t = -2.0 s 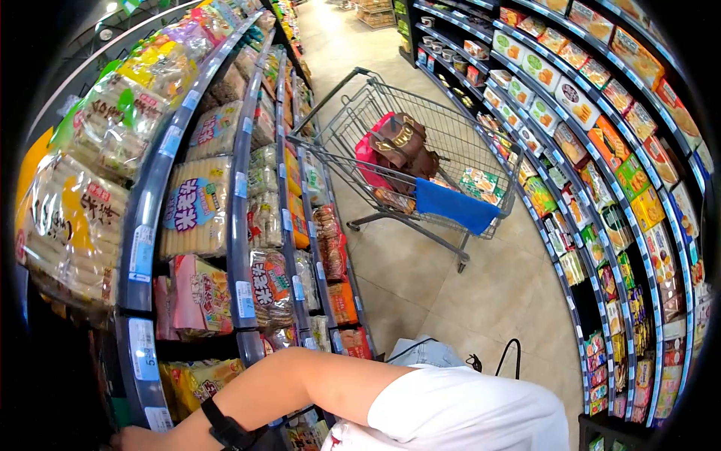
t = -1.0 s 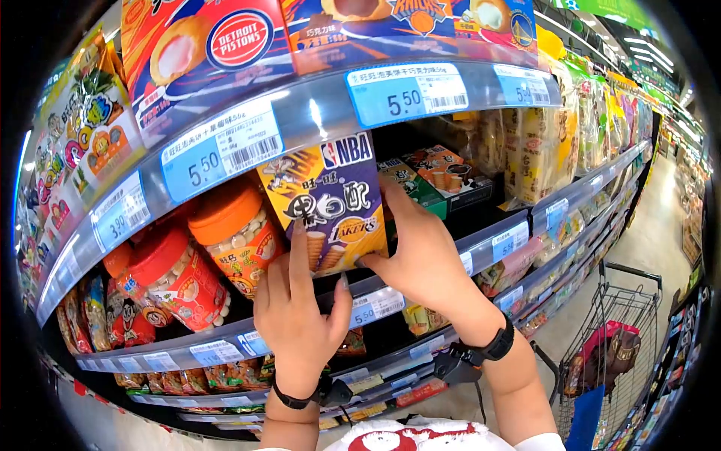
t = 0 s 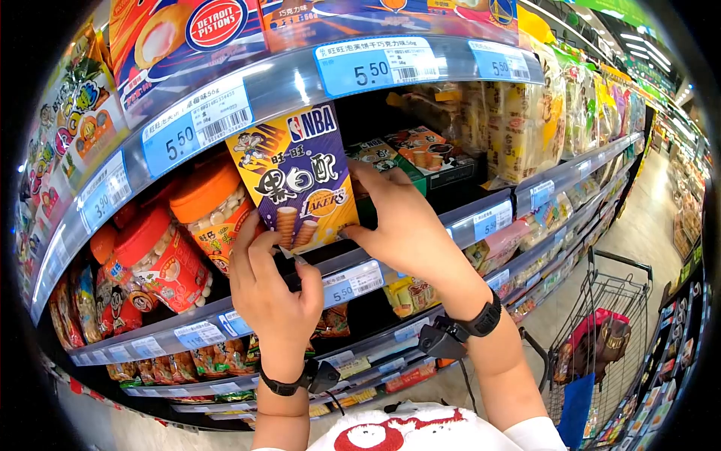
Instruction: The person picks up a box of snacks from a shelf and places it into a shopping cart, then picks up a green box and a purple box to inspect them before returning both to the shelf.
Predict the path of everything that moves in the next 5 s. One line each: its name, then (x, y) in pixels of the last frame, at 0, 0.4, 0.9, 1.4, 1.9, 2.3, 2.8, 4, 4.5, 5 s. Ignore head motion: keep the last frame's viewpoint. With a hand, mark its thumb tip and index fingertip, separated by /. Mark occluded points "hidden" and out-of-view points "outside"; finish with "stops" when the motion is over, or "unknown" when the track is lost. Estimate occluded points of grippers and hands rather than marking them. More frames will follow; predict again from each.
left hand: (294, 262)/(275, 233) (291, 264)/(278, 225) (295, 256)/(270, 203) (294, 263)/(237, 218) (350, 381)/(348, 365) (358, 437)/(353, 429) outside/(405, 448) (604, 417)/(603, 413) (581, 388)/(577, 378) (574, 392)/(568, 382)
right hand: (348, 228)/(348, 162) (340, 232)/(348, 164) (344, 221)/(349, 167) (359, 213)/(380, 148) (436, 333)/(443, 317) (440, 444)/(443, 438) outside (604, 432)/(599, 430) (581, 423)/(574, 425) (579, 405)/(565, 416)

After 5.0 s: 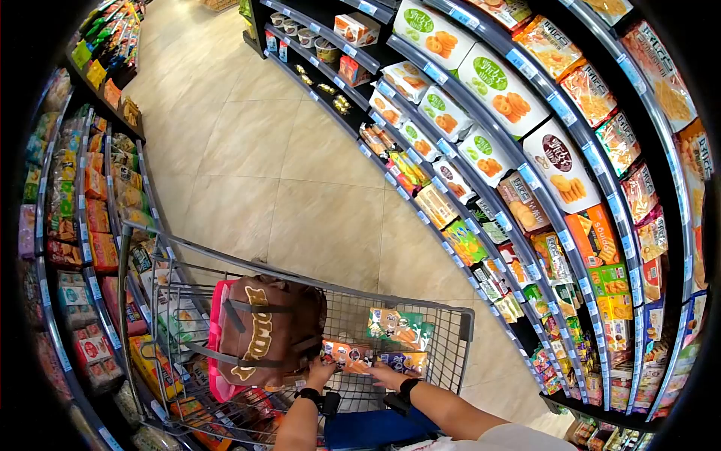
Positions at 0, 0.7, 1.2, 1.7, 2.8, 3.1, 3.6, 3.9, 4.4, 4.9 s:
orange and black Rockets snack box: (347, 357) (381, 392) outside hidden hidden hidden hidden hidden hidden hidden
left hand: (337, 364)/(318, 355) outside unknown
right hand: (361, 369)/(371, 365) (385, 401)/(388, 396) outside unknown

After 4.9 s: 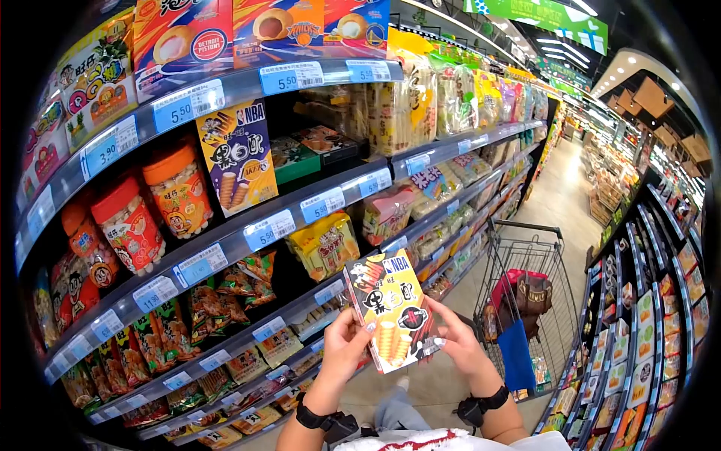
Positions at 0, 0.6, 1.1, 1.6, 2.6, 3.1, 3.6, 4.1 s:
orange and black Rockets snack box: (392, 310) (385, 179) (382, 151) (350, 123) (405, 155) (346, 129) (333, 130) (336, 126)
left hand: (371, 323)/(370, 319) (368, 216)/(355, 183) (345, 158)/(346, 121) (333, 159)/(320, 136) (353, 173)/(324, 148) (343, 170)/(311, 144) (341, 170)/(309, 153) (331, 163)/(309, 132)
right hand: (432, 340)/(427, 298) (402, 216)/(410, 173) (384, 155)/(388, 123) (366, 154)/(375, 125) (395, 152)/(400, 135) (366, 155)/(372, 130) (365, 151)/(372, 126) (375, 147)/(374, 124)

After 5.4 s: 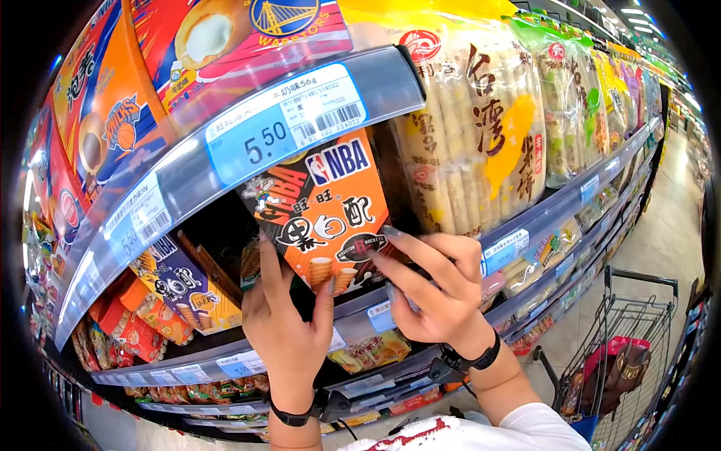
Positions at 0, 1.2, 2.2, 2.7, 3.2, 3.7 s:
orange and black Rockets snack box: (322, 216) (327, 213) (324, 217) (324, 215) (327, 213) (306, 277)
left hand: (322, 283)/(264, 235) (326, 277)/(284, 243) (332, 280)/(274, 233) (327, 278)/(279, 241) (334, 274)/(283, 244) (338, 369)/(270, 342)
right hand: (406, 277)/(385, 254) (384, 273)/(395, 251) (394, 276)/(405, 235) (419, 262)/(429, 218) (401, 305)/(402, 256) (436, 389)/(448, 370)

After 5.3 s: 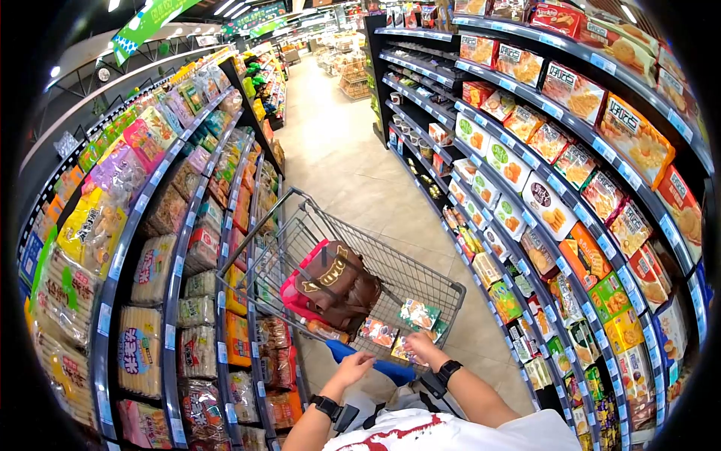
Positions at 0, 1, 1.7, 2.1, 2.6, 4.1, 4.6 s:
left hand: (373, 360)/(373, 356) (353, 324)/(352, 330) (366, 332)/(369, 341) (372, 343)/(374, 346) (372, 336)/(375, 343) unknown
right hand: (405, 337)/(403, 341) (387, 323)/(391, 330) (375, 325)/(382, 333) (370, 329)/(382, 324) (370, 337)/(384, 339) unknown

